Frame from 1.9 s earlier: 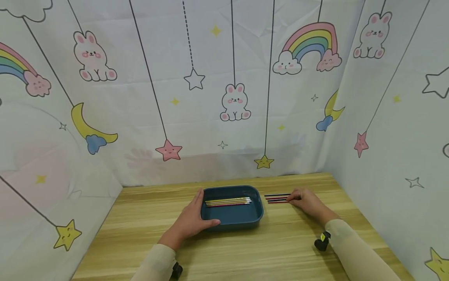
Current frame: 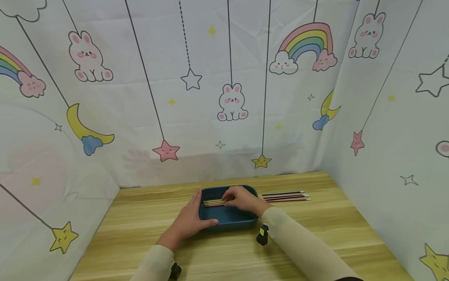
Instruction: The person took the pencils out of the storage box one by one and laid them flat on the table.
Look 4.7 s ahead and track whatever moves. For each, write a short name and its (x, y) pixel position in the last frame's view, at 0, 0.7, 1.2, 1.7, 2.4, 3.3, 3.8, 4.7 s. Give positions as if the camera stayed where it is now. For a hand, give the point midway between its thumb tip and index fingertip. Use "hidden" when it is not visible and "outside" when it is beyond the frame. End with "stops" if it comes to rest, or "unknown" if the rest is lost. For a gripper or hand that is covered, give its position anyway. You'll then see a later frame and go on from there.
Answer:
red striped pencil: (227, 205) (228, 207) (228, 209) (229, 208) (231, 200) (263, 193) (282, 195) (289, 200)
right hand: (220, 201) (220, 206) (219, 208) (219, 207) (221, 200) (253, 194) (273, 194) (282, 199)

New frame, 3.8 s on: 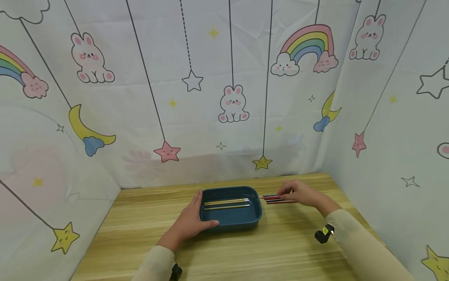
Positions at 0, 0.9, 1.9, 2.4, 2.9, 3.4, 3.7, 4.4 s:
red striped pencil: (283, 196) (290, 201) stops
right hand: (274, 195) (283, 201) (280, 202) (280, 201) (267, 195) (238, 194) (226, 200) (221, 207)

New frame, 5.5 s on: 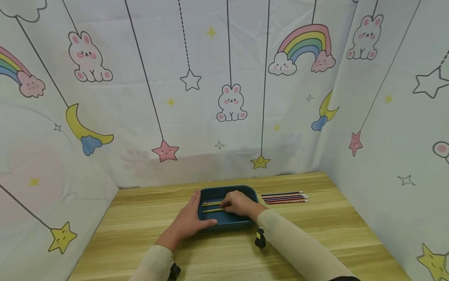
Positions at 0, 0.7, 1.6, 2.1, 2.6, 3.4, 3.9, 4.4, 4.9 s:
yellow striped pencil: (226, 209) (227, 202) (249, 199) (268, 198) (279, 198) (289, 200) stops
right hand: (218, 208) (219, 202) (239, 198) (260, 198) (271, 196) (281, 199) stops

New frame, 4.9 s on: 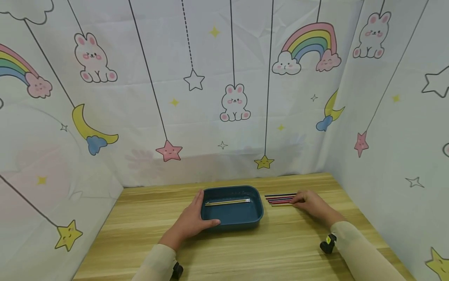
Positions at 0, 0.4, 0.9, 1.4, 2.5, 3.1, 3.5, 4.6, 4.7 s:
right hand: (285, 203) (285, 202) (285, 201) (266, 193) (226, 199) (223, 201) (223, 204) stops

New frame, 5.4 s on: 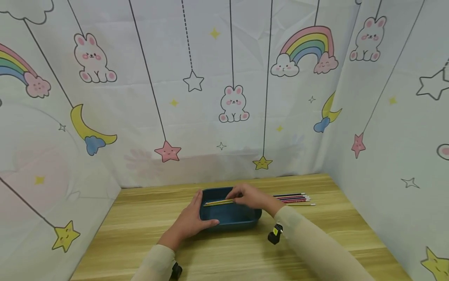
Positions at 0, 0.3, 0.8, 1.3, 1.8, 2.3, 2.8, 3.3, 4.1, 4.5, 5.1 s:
yellow striped pencil: (232, 201) (240, 197) (260, 195) (279, 196) (290, 198) (292, 204) stops
right hand: (225, 199) (234, 197) (254, 196) (272, 195) (283, 198) (286, 203) (285, 203) (284, 204) (283, 203) (268, 196) (233, 194)

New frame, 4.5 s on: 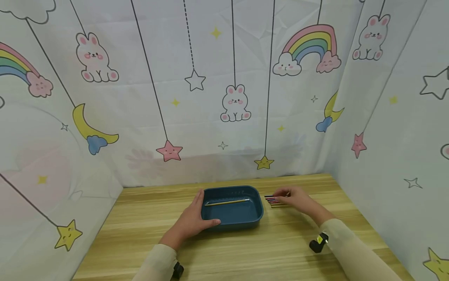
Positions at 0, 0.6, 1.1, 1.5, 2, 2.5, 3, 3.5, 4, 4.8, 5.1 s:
yellow striped pencil: (228, 202) (228, 202) (228, 202) (228, 202) (230, 209) (230, 208) (230, 208) (232, 201) (248, 197) (278, 195) (285, 196)
right hand: (270, 196) (235, 193) (222, 199) (221, 203) (222, 207) (222, 208) (221, 207) (222, 200) (238, 197) (268, 194) (275, 195)

